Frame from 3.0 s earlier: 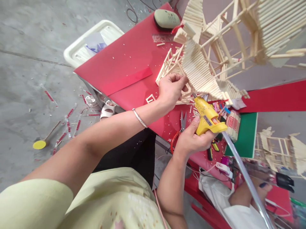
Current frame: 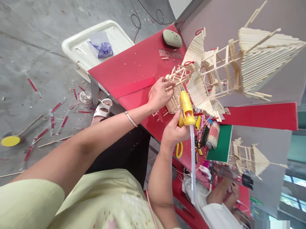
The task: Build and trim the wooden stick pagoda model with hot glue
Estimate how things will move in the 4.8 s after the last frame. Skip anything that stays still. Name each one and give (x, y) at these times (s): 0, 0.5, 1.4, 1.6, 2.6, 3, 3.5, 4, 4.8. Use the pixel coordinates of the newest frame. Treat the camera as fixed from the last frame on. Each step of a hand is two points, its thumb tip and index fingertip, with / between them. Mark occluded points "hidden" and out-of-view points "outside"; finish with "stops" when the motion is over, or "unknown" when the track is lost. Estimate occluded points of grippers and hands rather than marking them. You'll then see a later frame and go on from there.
yellow hot glue gun: (186, 107) (182, 100) (181, 99) (180, 97) (196, 126) (195, 125) (194, 125) (193, 126) (193, 131)
right hand: (180, 112)/(184, 113) (181, 107)/(184, 104) (179, 105)/(183, 101) (180, 105)/(184, 100) (192, 129)/(190, 128) (191, 128)/(189, 127) (192, 127)/(189, 127) (190, 128)/(186, 127) (189, 134)/(188, 135)

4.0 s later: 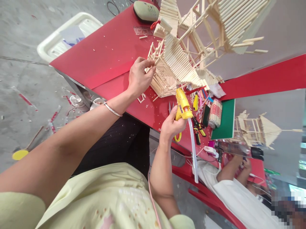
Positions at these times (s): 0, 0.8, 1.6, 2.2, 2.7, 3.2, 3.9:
yellow hot glue gun: (183, 104) (183, 109) (178, 115) (175, 119) (172, 115) (175, 119) (176, 120)
left hand: (157, 66)/(155, 66) (153, 60)/(151, 63) (136, 88)/(136, 84) (143, 104)/(142, 93) (140, 105)/(137, 96) (140, 105)/(139, 97) (138, 105)/(141, 96)
right hand: (178, 107)/(178, 108) (178, 113)/(180, 115) unknown

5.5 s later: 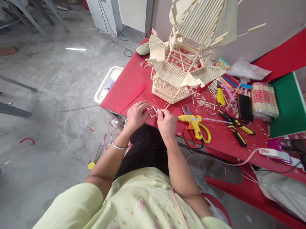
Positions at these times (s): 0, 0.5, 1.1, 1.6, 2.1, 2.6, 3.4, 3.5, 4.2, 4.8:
left hand: (150, 110)/(151, 108) (151, 111)/(153, 107) (151, 109)/(152, 109) (147, 105)/(149, 106) (147, 107)/(149, 108) (148, 107)/(150, 108) (138, 102)/(139, 104) (133, 100)/(136, 103) (152, 117)/(153, 107) (154, 117)/(153, 107)
right hand: (158, 110)/(157, 112) (155, 107)/(155, 110) (155, 109)/(154, 108) (155, 111)/(154, 109) (158, 111)/(154, 110) (151, 113)/(153, 105) (151, 109)/(150, 107) (152, 109)/(150, 107) (156, 120)/(156, 115) (156, 118)/(155, 115)

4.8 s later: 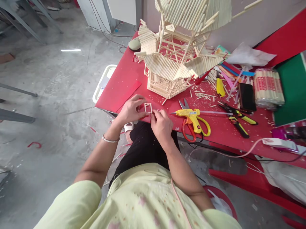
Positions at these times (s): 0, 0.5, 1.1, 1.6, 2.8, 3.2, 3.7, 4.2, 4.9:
small rectangular wooden stick frame: (148, 108) (147, 108) (147, 109) (148, 105) (161, 140) (159, 151) (163, 156) (150, 101) (151, 106)
left hand: (150, 114)/(149, 104) (147, 111)/(151, 103) (146, 106)/(147, 104) (148, 102)/(149, 100) (158, 143)/(162, 137) (159, 147)/(160, 147) (155, 143)/(161, 143) (144, 105)/(145, 101) (147, 105)/(153, 99)
right hand: (153, 114)/(152, 111) (153, 115)/(151, 113) (152, 112)/(152, 108) (151, 107)/(148, 106) (163, 130)/(161, 123) (166, 146)/(162, 138) (165, 148)/(163, 148) (156, 98)/(157, 98) (154, 108)/(152, 108)

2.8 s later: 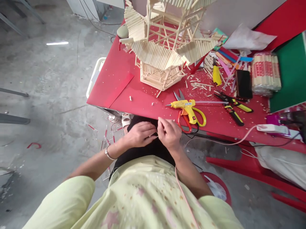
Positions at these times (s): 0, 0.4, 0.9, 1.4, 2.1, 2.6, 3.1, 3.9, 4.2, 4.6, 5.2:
small rectangular wooden stick frame: (157, 134) (156, 144) (159, 149) (143, 94) (145, 99) (145, 98) (144, 96) (145, 102) stops
left hand: (154, 137)/(157, 130) (156, 140)/(157, 140) (150, 136)/(156, 136) (137, 99)/(137, 94) (141, 99)/(147, 92) (145, 102)/(145, 99) (141, 95)/(143, 95) (142, 101)/(144, 99) (142, 101)/(146, 100) (148, 105)/(146, 99) (147, 104)/(147, 99)
right hand: (159, 123)/(156, 117) (162, 138)/(159, 131) (161, 141)/(160, 141) (148, 90)/(149, 90) (148, 102)/(146, 101) (150, 103)/(146, 99) (150, 98)/(148, 90) (149, 106)/(146, 103) (182, 111)/(182, 105) (188, 113)/(192, 108) (196, 108)/(195, 109)

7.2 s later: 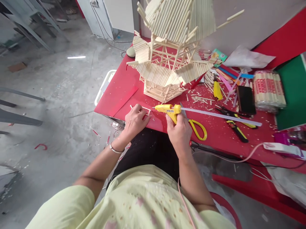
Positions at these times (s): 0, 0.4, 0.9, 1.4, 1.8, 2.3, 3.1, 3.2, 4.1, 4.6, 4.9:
yellow hot glue gun: (170, 111) (166, 111) (168, 111) (164, 106) (161, 104) (161, 103) (169, 106) (169, 107) (166, 114) (160, 116) (161, 117)
left hand: (150, 115)/(146, 115) (145, 114)/(145, 114) (146, 115)/(146, 116) (145, 112)/(142, 109) (140, 106)/(142, 108) (142, 107)/(142, 107) (144, 110)/(143, 111) (143, 112)/(143, 113) (144, 108)/(142, 106) (141, 112)/(139, 115) (139, 114)/(137, 116)
right hand: (168, 116)/(174, 113) (162, 117)/(171, 114) (167, 117)/(173, 115) (163, 113)/(169, 111) (160, 111)/(166, 108) (160, 111)/(166, 108) (167, 113)/(174, 111) (167, 113)/(174, 112) (165, 121)/(171, 119) (162, 123)/(167, 120) (162, 124)/(167, 120)

